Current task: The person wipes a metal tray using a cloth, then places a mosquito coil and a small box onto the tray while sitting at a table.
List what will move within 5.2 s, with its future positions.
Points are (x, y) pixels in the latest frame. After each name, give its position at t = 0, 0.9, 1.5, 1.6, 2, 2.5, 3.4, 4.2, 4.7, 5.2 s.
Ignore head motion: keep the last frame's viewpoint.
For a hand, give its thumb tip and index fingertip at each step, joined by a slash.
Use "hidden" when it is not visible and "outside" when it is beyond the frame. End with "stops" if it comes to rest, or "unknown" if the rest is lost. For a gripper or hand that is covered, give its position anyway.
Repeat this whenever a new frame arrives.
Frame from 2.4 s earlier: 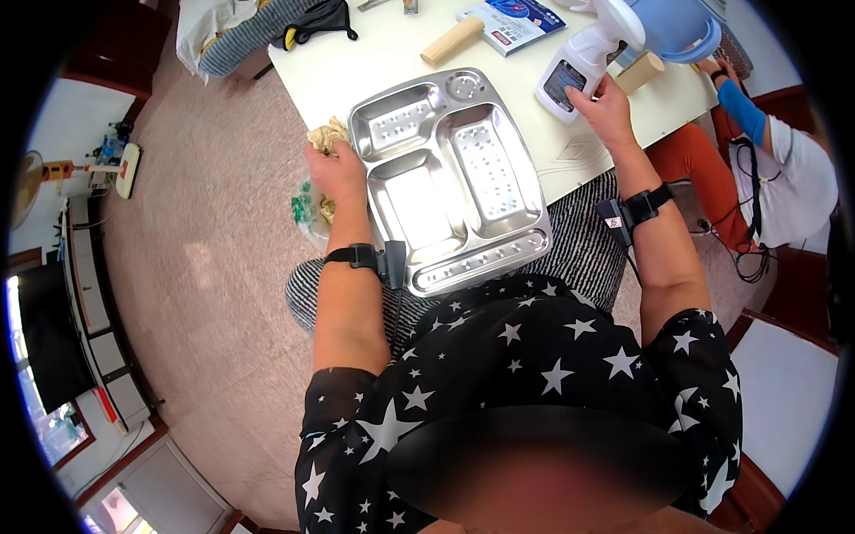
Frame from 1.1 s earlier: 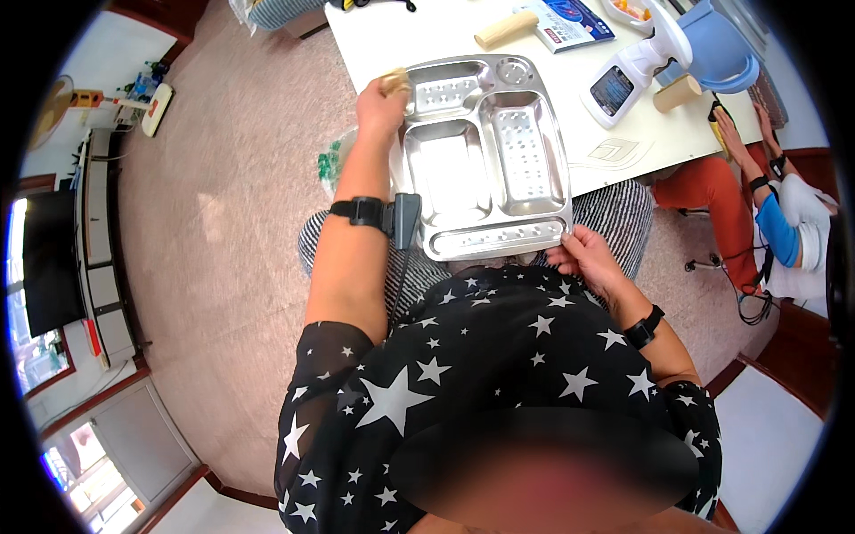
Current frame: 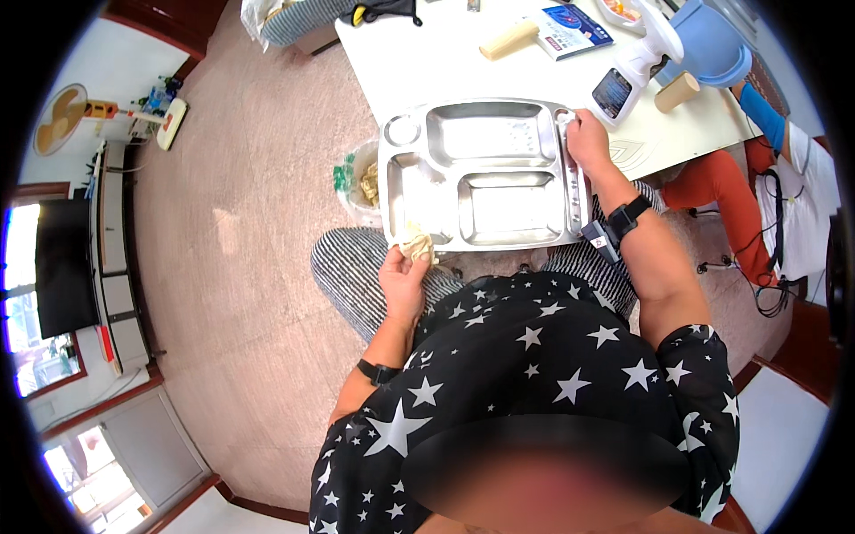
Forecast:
steel compartment tray: (484, 174) (476, 150) stops
crumpled beige tissue: (417, 244) (423, 247) (427, 259) (428, 258) (427, 258) (429, 251) (422, 225) stops
mosquito coil on metal stand: (473, 4) (473, 4) outside outside outside (493, 20) (521, 126) (495, 103) (480, 104) (468, 103)
left hand: (427, 255)/(418, 237) (429, 268)/(421, 254) (430, 281)/(424, 269) (430, 281)/(424, 270) (430, 280)/(424, 269) (432, 276)/(427, 261) (427, 242)/(420, 222) (430, 240)/(423, 215) stops
right hand: (573, 121)/(572, 115) (506, 11)/(507, 5) (484, 12)/(488, 8) (483, 11)/(488, 8) (485, 7)/(491, 7) (469, 24)/(473, 28) (522, 144)/(527, 138) (494, 115)/(501, 117) (482, 117)/(487, 117) (470, 118)/(474, 118)

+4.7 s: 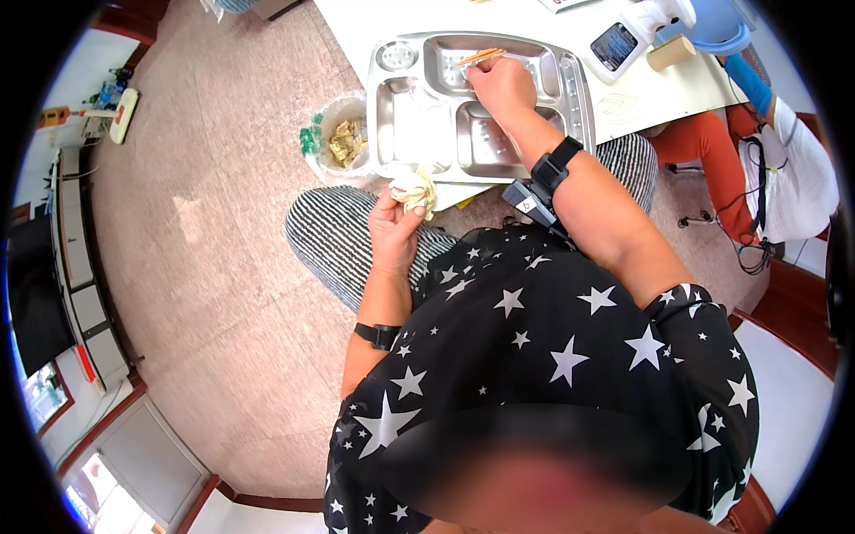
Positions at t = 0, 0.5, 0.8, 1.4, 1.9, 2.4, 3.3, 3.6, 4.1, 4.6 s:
crumpled beige tissue: (414, 191) (415, 189) (413, 191) (336, 189) (328, 182) (330, 180) (335, 160) stops
mosquito coil on metal stand: outside outside outside outside outside outside outside (543, 47) (540, 58) (533, 126)
left hand: (423, 209)/(414, 181) (423, 207)/(412, 178) (422, 210)/(411, 181) (340, 200)/(334, 177) (327, 195)/(323, 170) (327, 193)/(326, 170) (335, 171)/(327, 148) stops
right hand: (472, 72)/(476, 73) (459, 73)/(462, 74) (487, 78)/(483, 73) outside outside outside outside (538, 60)/(540, 56) (538, 69)/(539, 64) (533, 136)/(539, 136)

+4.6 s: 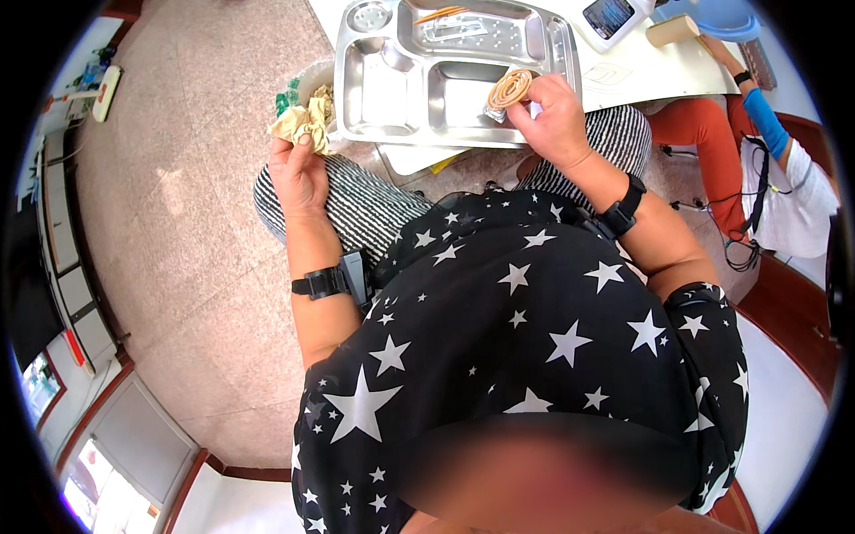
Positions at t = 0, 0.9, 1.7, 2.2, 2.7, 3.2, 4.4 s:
crumpled beige tissue: (303, 125) (305, 126) (300, 131) (289, 139) (445, 166) (537, 120) (542, 47)
mosquito coil on metal stand: (510, 89) (492, 91) stops
left hand: (308, 136)/(299, 113) (310, 138)/(302, 114) (302, 138)/(296, 121) (292, 148)/(284, 134) (434, 163)/(438, 145) (441, 141)/(443, 105) (465, 157)/(457, 141)
right hand: (512, 101)/(519, 101) (493, 107)/(499, 108) (530, 117)/(549, 127) (549, 110)/(547, 102) (520, 168)/(506, 163) (550, 124)/(542, 111) (549, 51)/(547, 46)

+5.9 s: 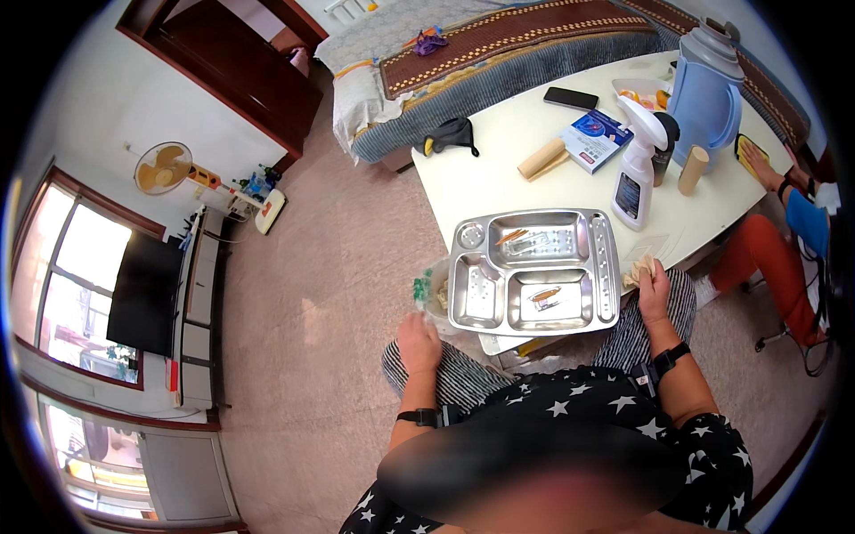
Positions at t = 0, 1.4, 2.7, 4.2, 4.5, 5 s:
crumpled beige tissue: (640, 270) (639, 268) (641, 276) (602, 346) stops
left hand: (432, 325)/(421, 315) (453, 339)/(444, 337) (457, 340)/(448, 337) (455, 351)/(448, 341) (446, 337)/(440, 324) (457, 290)/(451, 287)
right hand: (644, 269)/(640, 263) (641, 267)/(638, 263) (642, 278)/(641, 263) (611, 348)/(613, 313) (612, 348)/(617, 311) (620, 345)/(624, 309)

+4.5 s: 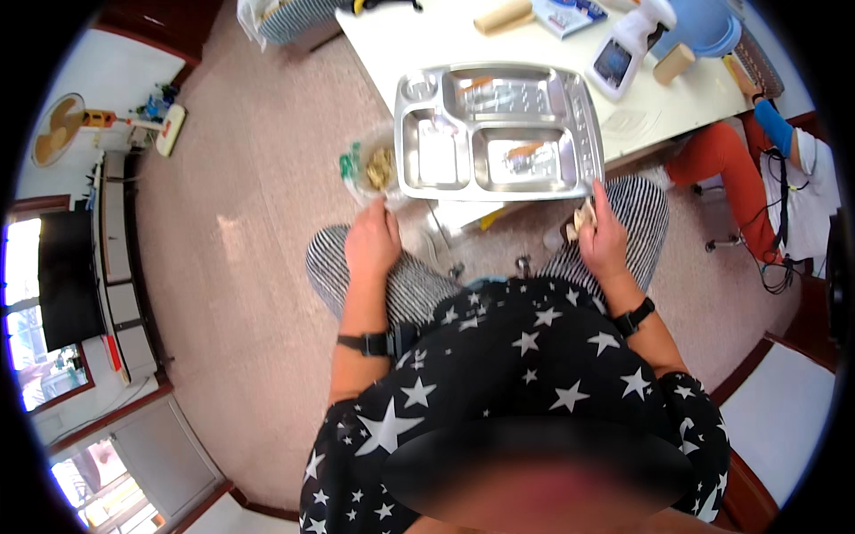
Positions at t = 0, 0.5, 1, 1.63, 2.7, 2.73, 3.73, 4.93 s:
steel compartment tray: (497, 129) (497, 129) (495, 132) (477, 131) (432, 99) (429, 98) (298, 162) (342, 109)
crumpled beige tissue: (581, 220) (585, 218) (595, 208) (591, 198) (624, 234) (622, 235) (609, 238) (562, 81)
mosquito coil on metal stand: (477, 84) (477, 84) (478, 87) (452, 82) (387, 55) (383, 54) (240, 163) (289, 98)
mosquito coil on metal stand: (526, 151) (526, 151) (525, 153) (513, 143) (467, 88) (465, 86) (309, 142) (359, 86)
left hand: (390, 216)/(381, 201) (399, 158)/(388, 157) (416, 156)/(417, 158) (401, 176)/(403, 157) (370, 163)/(366, 145) (369, 162)/(364, 145) (281, 246)/(270, 232) (320, 182)/(313, 170)
right hand: (592, 223)/(598, 181) (601, 220)/(604, 180) (600, 177)/(592, 181) (596, 164)/(586, 161) (632, 208)/(626, 203) (631, 211)/(626, 206) (614, 217)/(610, 214) (569, 53)/(575, 70)

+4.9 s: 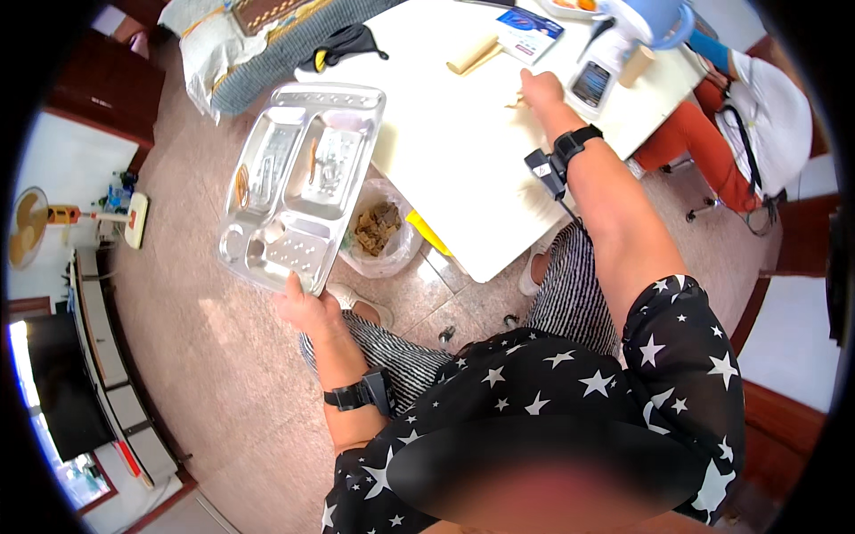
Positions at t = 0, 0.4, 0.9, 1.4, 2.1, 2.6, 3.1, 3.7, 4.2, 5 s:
steel compartment tray: (299, 184) (315, 177) (313, 172) (317, 175) (313, 173) (314, 171) (317, 172) (316, 172) (319, 174) (347, 181)
crumpled beige tissue: (518, 101) (538, 83) (535, 77) hidden hidden (566, 81) (570, 85) (561, 117) (526, 126) (480, 126)
mosquito coil on metal stand: (242, 186) (254, 176) (252, 173) (254, 174) (249, 177) (251, 174) (260, 168) (266, 154) (272, 154) (302, 148)
mosquito coil on metal stand: (313, 162) (326, 160) (325, 161) (329, 164) (323, 166) (325, 164) (343, 149) (344, 139) (353, 147) (397, 160)
small blue and white box: (529, 35) (529, 35) (533, 26) (539, 33) (539, 33) (559, 34) (547, 40) (526, 51) (420, 51) (373, 112)
beige paper roll with loose end: (473, 55) (473, 55) (473, 55) (473, 65) (416, 60) (416, 60) (416, 60) (416, 60) (416, 60) hidden
left hand: (295, 269)/(284, 256) (299, 262)/(290, 249) (296, 261)/(288, 248) (295, 264)/(287, 251) (297, 267)/(288, 253) (295, 263)/(287, 248) (302, 260)/(292, 247) (306, 245)/(295, 233) (306, 250)/(295, 236) (320, 254)/(312, 238)
right hand: (521, 70)/(530, 87) (532, 49)/(549, 70) (535, 43)/(565, 46) (488, 45)/(476, 41) (466, 43)/(463, 32) (541, 46)/(590, 45) (534, 63)/(564, 74) (525, 89)/(569, 66) (464, 101)/(476, 29) (426, 131)/(406, 55)

